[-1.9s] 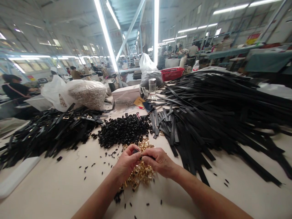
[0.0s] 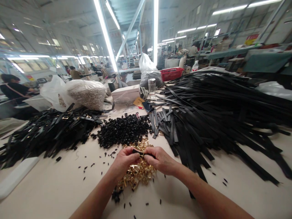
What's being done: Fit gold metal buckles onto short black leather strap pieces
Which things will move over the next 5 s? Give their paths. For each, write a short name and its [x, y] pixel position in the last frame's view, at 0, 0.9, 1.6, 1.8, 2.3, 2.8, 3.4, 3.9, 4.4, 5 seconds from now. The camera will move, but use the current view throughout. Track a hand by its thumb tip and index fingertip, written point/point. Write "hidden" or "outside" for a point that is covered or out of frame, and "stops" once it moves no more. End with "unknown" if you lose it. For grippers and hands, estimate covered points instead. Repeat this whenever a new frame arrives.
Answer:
short black leather strap: [145, 155] [145, 157] [138, 153] [136, 153] [139, 156] [141, 159] [144, 161] [143, 161] [142, 161] [141, 147]
gold metal buckle: [141, 154] [137, 152] [140, 155] [139, 157] [141, 157] [139, 159] [142, 162] [143, 161] [144, 160] [140, 150]
left hand: [141, 154]/[139, 154] [137, 151]/[136, 149] [139, 153]/[138, 153] [141, 156]/[138, 155] unknown
right hand: [146, 158]/[146, 163] [146, 159]/[149, 166] [142, 156]/[149, 163] [143, 158]/[148, 164] [141, 161]/[145, 162] [142, 163]/[143, 164] [147, 163]/[149, 168] unknown

